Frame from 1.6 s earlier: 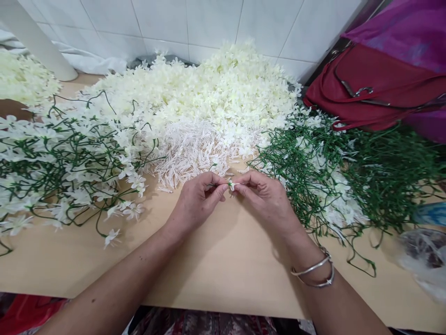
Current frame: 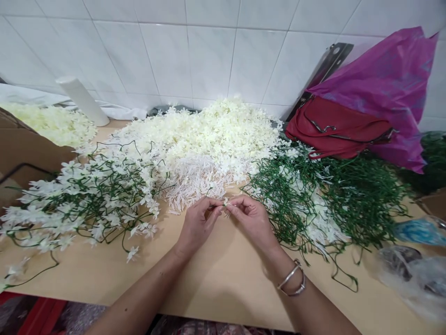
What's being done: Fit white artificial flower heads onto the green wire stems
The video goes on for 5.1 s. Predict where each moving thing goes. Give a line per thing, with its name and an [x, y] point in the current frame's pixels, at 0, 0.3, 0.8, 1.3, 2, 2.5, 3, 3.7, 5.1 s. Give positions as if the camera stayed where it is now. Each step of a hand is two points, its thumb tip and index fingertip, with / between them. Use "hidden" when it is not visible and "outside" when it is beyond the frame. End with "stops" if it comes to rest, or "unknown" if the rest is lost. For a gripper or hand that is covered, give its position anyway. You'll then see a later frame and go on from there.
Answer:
white flower head: [226, 202] [223, 201] [217, 195] hidden hidden hidden hidden hidden hidden
left hand: [219, 207]/[221, 207] [219, 204]/[219, 206] [207, 195]/[208, 193] [158, 203]/[159, 186] [227, 223]/[234, 217] [218, 197]/[221, 190] [221, 202]/[223, 202] [223, 203]/[223, 204] [218, 198]/[219, 201]
right hand: [226, 205]/[227, 207] [223, 204]/[224, 207] [230, 200]/[230, 194] [251, 199]/[247, 202] [237, 181]/[233, 182] [224, 201]/[228, 199] [228, 199]/[229, 198] [227, 202]/[226, 204] [224, 203]/[228, 202]

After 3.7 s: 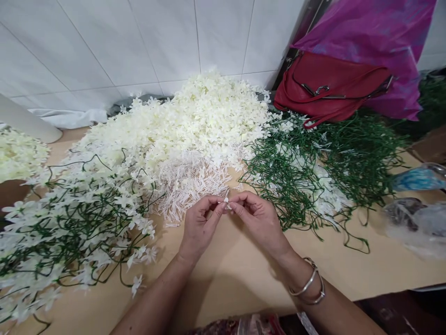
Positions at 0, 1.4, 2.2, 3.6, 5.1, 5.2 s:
left hand: [224, 205]/[225, 204] [218, 200]/[219, 201] [220, 202]/[221, 197] [220, 200]/[220, 195] [221, 201]/[224, 199] [221, 201]/[224, 198]
right hand: [229, 203]/[228, 204] [225, 204]/[230, 202] [228, 200]/[236, 191] [224, 199]/[232, 191] stops

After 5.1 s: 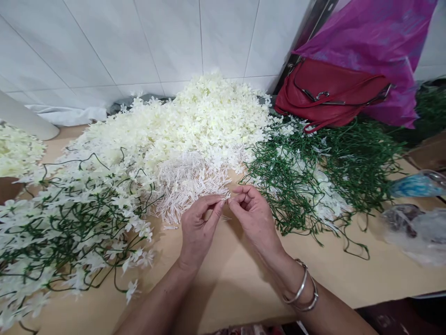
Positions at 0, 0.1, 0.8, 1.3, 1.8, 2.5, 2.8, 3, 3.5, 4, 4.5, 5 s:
white flower head with stamens: [227, 196] [227, 196] [223, 193] [219, 196] [220, 198] [221, 196] [222, 195] [223, 194] [223, 195] [225, 206] [223, 244] [230, 237]
left hand: [222, 204]/[225, 201] [222, 203]/[225, 201] [219, 200]/[220, 198] [213, 195]/[210, 196] [218, 197]/[216, 198] [220, 198]/[218, 198] [221, 198]/[219, 198] [221, 199]/[219, 198] [221, 201]/[221, 198] [215, 196]/[213, 191] [233, 186]/[231, 181] [236, 165]/[237, 167]
right hand: [228, 199]/[234, 192] [227, 198]/[234, 191] [223, 196]/[226, 190] [230, 199]/[230, 198] [225, 200]/[231, 196] [226, 200]/[230, 196] [227, 200]/[231, 195] [227, 199]/[231, 195] [227, 198]/[226, 198] [229, 205]/[231, 209] [230, 240]/[231, 251] [235, 233]/[236, 243]

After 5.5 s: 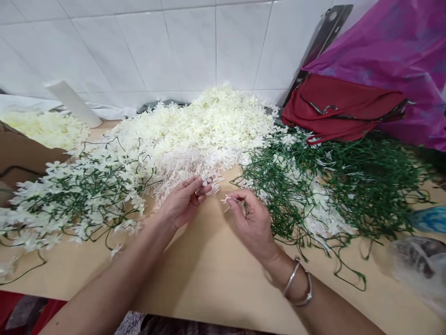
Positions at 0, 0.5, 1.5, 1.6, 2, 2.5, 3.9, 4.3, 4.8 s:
white flower head with stamens: [226, 201] [217, 207] [213, 211] [216, 209] [216, 208] [209, 223] [217, 210] [215, 213] [219, 208]
white petal piece: [208, 186] [212, 197] [209, 193] [213, 200] [218, 203] hidden hidden hidden hidden
green wire stem: hidden hidden hidden hidden hidden hidden [208, 204] [210, 217] [197, 230]
left hand: [208, 178]/[201, 181] [211, 197]/[209, 197] [207, 193]/[208, 198] [211, 197]/[212, 201] [217, 204]/[217, 202] [196, 190]/[195, 182] [208, 214]/[207, 206] [211, 222]/[214, 217] [206, 209]/[204, 213]
right hand: [231, 199]/[229, 200] [224, 206]/[221, 208] [222, 207]/[221, 207] [223, 207]/[221, 207] [222, 207]/[221, 209] [215, 217]/[213, 220] [220, 211]/[219, 210] [217, 214]/[216, 214] [217, 207]/[221, 208]

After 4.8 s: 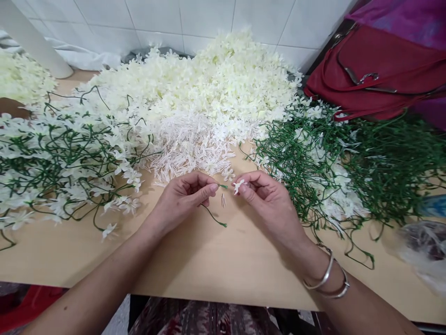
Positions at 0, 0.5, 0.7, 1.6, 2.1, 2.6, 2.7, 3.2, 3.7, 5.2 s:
white flower head with stamens: [238, 186] [231, 192] [232, 193] [228, 196] [229, 197] [231, 192] [231, 192] [228, 201] [225, 182] [204, 177]
green wire stem: [210, 210] [209, 212] [210, 210] [211, 215] [212, 220] [212, 214] [212, 214] [214, 216] [209, 208] [201, 204]
left hand: [222, 186]/[216, 191] [225, 189]/[221, 192] [223, 185]/[219, 191] [225, 191]/[222, 199] [225, 195]/[223, 201] [223, 193]/[224, 195] [222, 192]/[224, 195] [223, 195]/[223, 200] [216, 183]/[216, 188] [203, 176]/[200, 176]
right hand: [237, 184]/[239, 186] [230, 189]/[231, 191] [230, 190]/[231, 192] [226, 192]/[228, 196] [226, 193]/[229, 197] [227, 193]/[226, 188] [227, 193]/[228, 189] [226, 195]/[229, 196] [233, 183]/[237, 178] [222, 196]/[227, 197]

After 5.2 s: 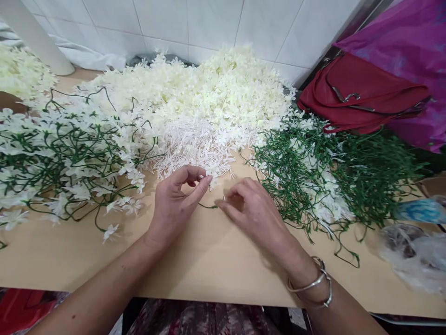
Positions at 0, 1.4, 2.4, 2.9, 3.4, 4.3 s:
white flower head with stamens: [208, 180] hidden [213, 182] [226, 187] [223, 192] [221, 196]
green wire stem: [206, 206] [215, 203] [211, 206] [222, 199] [215, 198] [216, 195]
small white flower head: hidden [226, 187] [246, 175] [255, 170] [234, 188] [223, 196]
left hand: [208, 178]/[205, 179] [224, 185]/[227, 189] [210, 204]/[213, 200] [219, 199]/[221, 201] [212, 191]/[215, 196] [215, 195]/[214, 207]
right hand: [224, 198]/[229, 199] [232, 187]/[234, 196] [245, 176]/[251, 179] [252, 171]/[254, 173] [233, 186]/[233, 190] [223, 195]/[224, 197]

